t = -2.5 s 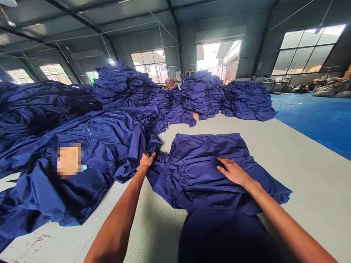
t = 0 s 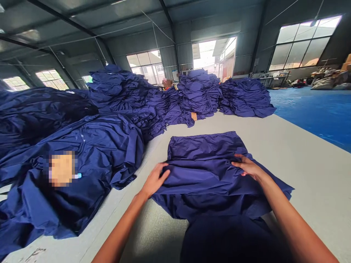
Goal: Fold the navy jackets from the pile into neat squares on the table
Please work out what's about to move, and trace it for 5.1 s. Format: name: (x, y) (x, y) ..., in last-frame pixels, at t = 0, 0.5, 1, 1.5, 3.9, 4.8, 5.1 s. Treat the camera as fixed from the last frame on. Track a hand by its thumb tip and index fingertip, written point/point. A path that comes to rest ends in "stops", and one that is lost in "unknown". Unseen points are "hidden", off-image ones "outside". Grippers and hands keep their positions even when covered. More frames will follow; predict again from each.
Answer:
navy jacket: (211, 179) (206, 181) (203, 181) (199, 181) (210, 178) (215, 189) (215, 189)
left hand: (168, 171)/(168, 165) (147, 187)/(150, 184) (154, 191)/(151, 186) (150, 191)/(152, 190) (178, 178)/(177, 169) (182, 182)/(182, 170) outside
right hand: (231, 162)/(232, 154) (232, 149)/(233, 139) (182, 154)/(180, 155) (159, 160)/(165, 161) (237, 162)/(240, 164) (225, 183)/(220, 169) (298, 262)/(267, 247)

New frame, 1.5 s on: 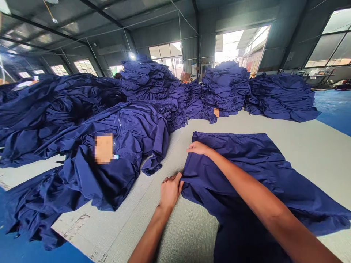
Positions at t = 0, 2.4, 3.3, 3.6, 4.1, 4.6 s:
navy jacket: (239, 181) (251, 180) (271, 195) stops
left hand: (180, 180)/(181, 180) (207, 173)/(204, 164) (216, 178)/(215, 166) outside outside (187, 232)/(193, 217)
right hand: (187, 152)/(193, 154) (276, 168)/(279, 170) (268, 189)/(259, 172) outside outside outside

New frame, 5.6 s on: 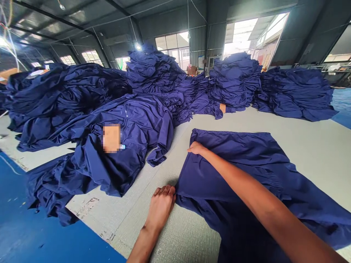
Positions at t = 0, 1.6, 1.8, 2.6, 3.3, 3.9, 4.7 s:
navy jacket: (236, 183) (279, 201) (279, 213) (252, 182) (252, 180) (260, 181) (253, 179)
left hand: (173, 194)/(175, 196) outside unknown
right hand: (187, 152)/(188, 150) outside outside (268, 177)/(261, 169) (264, 168)/(259, 161) (276, 158)/(273, 158) (278, 160)/(277, 154)

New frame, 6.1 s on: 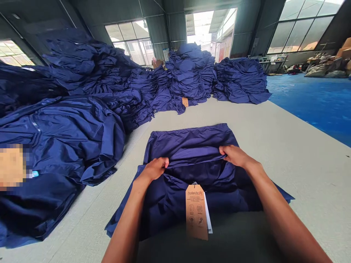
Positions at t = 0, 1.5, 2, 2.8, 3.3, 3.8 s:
navy jacket: (195, 172) (195, 172) (195, 172) (197, 175) (197, 175) (199, 179)
right hand: (225, 158)/(223, 156) (223, 161)/(230, 161) (230, 170)/(228, 164) (230, 169)/(223, 167) (217, 172)/(213, 160) (220, 194)/(211, 174)

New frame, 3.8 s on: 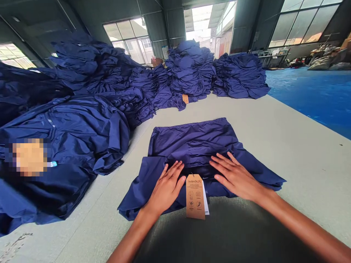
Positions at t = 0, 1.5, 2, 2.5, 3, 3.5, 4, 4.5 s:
bunch of cardboard hang tags: (196, 197) (200, 210) (214, 208) (218, 205) (212, 207) (215, 221) (221, 226) (223, 233)
left hand: (184, 179)/(186, 166) (202, 219)/(197, 194) (198, 208)/(201, 197) (194, 190)/(191, 189) (194, 188)/(198, 188) (194, 193)/(197, 197) (206, 212)/(210, 210) (211, 220)/(213, 214)
right hand: (216, 177)/(209, 162) (206, 190)/(201, 194) (202, 178)/(199, 182) (207, 175)/(204, 179) (204, 176)/(204, 181) (211, 201)/(208, 192) (211, 196)/(215, 196) (213, 208)/(224, 216)

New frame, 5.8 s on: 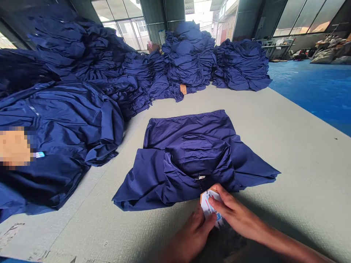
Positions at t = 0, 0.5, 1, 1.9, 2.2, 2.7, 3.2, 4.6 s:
bunch of cardboard hang tags: (218, 218) (227, 195) (211, 230) (208, 228) stops
left hand: (210, 218)/(211, 208) (195, 178)/(197, 177) (193, 181)/(196, 180) (204, 211)/(204, 188) (198, 199)/(199, 179) (164, 168)/(167, 167) (162, 169)/(162, 171) (182, 165)/(185, 157)
right hand: (211, 198)/(209, 201) (212, 171)/(210, 171) (212, 214)/(212, 216) (215, 194)/(211, 185) (215, 184)/(211, 177) (227, 155)/(225, 156) (229, 155)/(230, 159) (208, 159)/(204, 149)

